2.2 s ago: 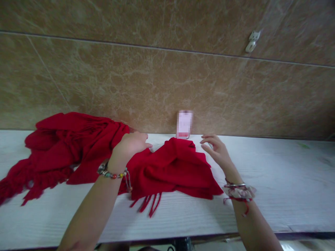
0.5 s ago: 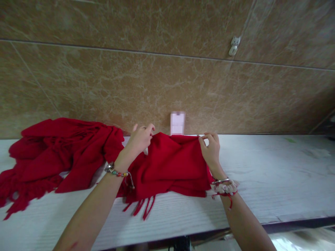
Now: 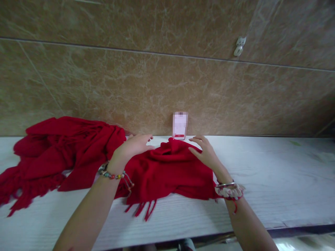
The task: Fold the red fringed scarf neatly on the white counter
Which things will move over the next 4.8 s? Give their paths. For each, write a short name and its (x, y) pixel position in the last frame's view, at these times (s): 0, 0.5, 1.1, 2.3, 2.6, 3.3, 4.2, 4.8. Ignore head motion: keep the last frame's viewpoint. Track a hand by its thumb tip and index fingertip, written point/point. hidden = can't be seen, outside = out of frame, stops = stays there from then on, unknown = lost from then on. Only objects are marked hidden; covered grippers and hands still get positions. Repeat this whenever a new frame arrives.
red fringed scarf: (169, 172) (167, 173) (167, 172) (165, 176) (166, 176) (165, 176) (166, 176) (162, 169)
left hand: (153, 147)/(152, 140) (151, 158)/(159, 151) (147, 164)/(159, 150) (159, 164)/(168, 155) (160, 156)/(165, 157) (159, 149)/(163, 149) (158, 149)/(163, 150) (128, 136)/(133, 136)
right hand: (190, 147)/(188, 141) (186, 153)/(182, 146) (193, 145)/(190, 146) (180, 160)/(176, 155) (182, 155)/(179, 157) (183, 152)/(180, 153) (184, 154)/(181, 156) (211, 137)/(210, 140)

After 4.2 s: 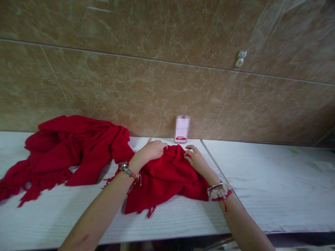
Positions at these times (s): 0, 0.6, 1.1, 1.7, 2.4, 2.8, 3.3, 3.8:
red fringed scarf: (167, 176) (166, 168) (166, 176) (167, 176) (168, 171) (168, 174) stops
left hand: (161, 150)/(166, 151) (135, 136)/(139, 136) (155, 149)/(159, 144) (168, 156)/(174, 147) (141, 127)/(145, 118) (168, 148)/(171, 141) (165, 142)/(167, 133) (173, 146)/(177, 138)
right hand: (186, 156)/(183, 158) (213, 141)/(212, 143) (190, 154)/(188, 151) (194, 147)/(193, 149) (213, 141)/(211, 146) (191, 149)/(190, 148) (191, 149)/(189, 149) (186, 155)/(182, 155)

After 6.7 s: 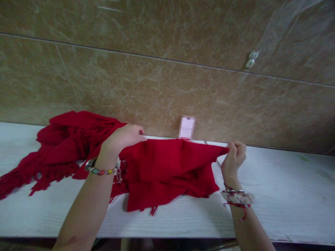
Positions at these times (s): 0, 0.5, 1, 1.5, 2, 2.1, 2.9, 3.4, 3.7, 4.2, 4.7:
red fringed scarf: (170, 169) (169, 175) (169, 175) (169, 175) (171, 170) (171, 174) (169, 177) (170, 176) (172, 173) (169, 177) (172, 170)
left hand: (144, 139)/(143, 137) (157, 158)/(163, 152) (160, 153)/(162, 152) (160, 152)/(162, 154) (161, 137)/(162, 139) (163, 152)/(163, 154) (159, 158)/(163, 157) (158, 154)/(163, 153) (146, 146)/(153, 145) (162, 155)/(165, 155) (154, 134)/(157, 134)
right hand: (232, 144)/(229, 146) (186, 161)/(183, 157) (187, 159)/(184, 157) (188, 158)/(185, 159) (211, 146)/(209, 149) (212, 147)/(210, 154) (187, 164)/(185, 162) (193, 153)/(193, 156) (222, 143)/(221, 148) (187, 160)/(185, 157) (211, 143)/(209, 146)

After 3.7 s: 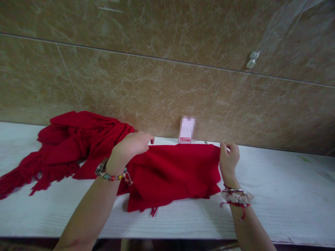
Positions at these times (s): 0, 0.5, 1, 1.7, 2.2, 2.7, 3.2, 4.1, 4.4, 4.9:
red fringed scarf: (172, 173) (169, 177) (172, 170) (170, 178) (170, 176) (171, 178) (170, 179) (171, 180) (171, 180) (173, 175)
left hand: (146, 146)/(153, 145) (163, 155)/(165, 155) (154, 134)/(157, 134) (172, 157)/(175, 154) (163, 145)/(168, 142) (155, 149)/(157, 147) (161, 158)/(165, 154) (156, 156)/(157, 158) (166, 150)/(164, 148) (164, 136)/(164, 139)
right hand: (223, 143)/(222, 148) (187, 160)/(185, 158) (212, 144)/(210, 146) (189, 157)/(187, 159) (193, 152)/(192, 154) (210, 146)/(207, 156) (184, 164)/(177, 153) (207, 147)/(204, 158) (189, 155)/(187, 149) (201, 147)/(199, 149)

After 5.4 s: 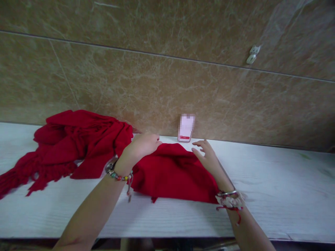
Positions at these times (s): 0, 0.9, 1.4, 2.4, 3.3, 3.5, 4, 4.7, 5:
left hand: (160, 141)/(157, 145) (167, 147)/(162, 152) (171, 148)/(170, 141) (171, 142)/(170, 141) (169, 142)/(165, 146) (171, 152)/(173, 151) (167, 147)/(169, 146) (164, 139)/(160, 144) (171, 155)/(171, 153)
right hand: (193, 149)/(192, 146) (189, 152)/(189, 152) (191, 153)/(190, 155) (188, 154)/(187, 148) (188, 152)/(187, 151) (185, 159)/(184, 158) (187, 155)/(189, 158) (194, 149)/(194, 149) (188, 155)/(190, 158)

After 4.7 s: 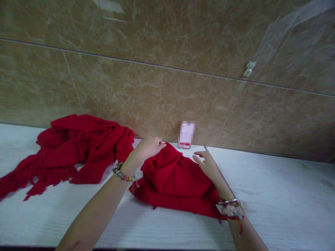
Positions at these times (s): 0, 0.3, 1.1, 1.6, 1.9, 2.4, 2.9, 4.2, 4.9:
left hand: (165, 145)/(161, 150) (171, 162)/(171, 160) (177, 156)/(175, 156) (158, 139)/(160, 135) (160, 144)/(158, 152) (164, 160)/(165, 161) (168, 155)/(173, 151) (172, 145)/(172, 149) (169, 174)/(179, 174)
right hand: (194, 156)/(194, 156) (189, 162)/(190, 165) (198, 153)/(198, 155) (213, 150)/(211, 154) (204, 152)/(203, 159) (186, 165)/(186, 155) (210, 149)/(208, 150) (217, 149)/(216, 150) (192, 166)/(185, 163)

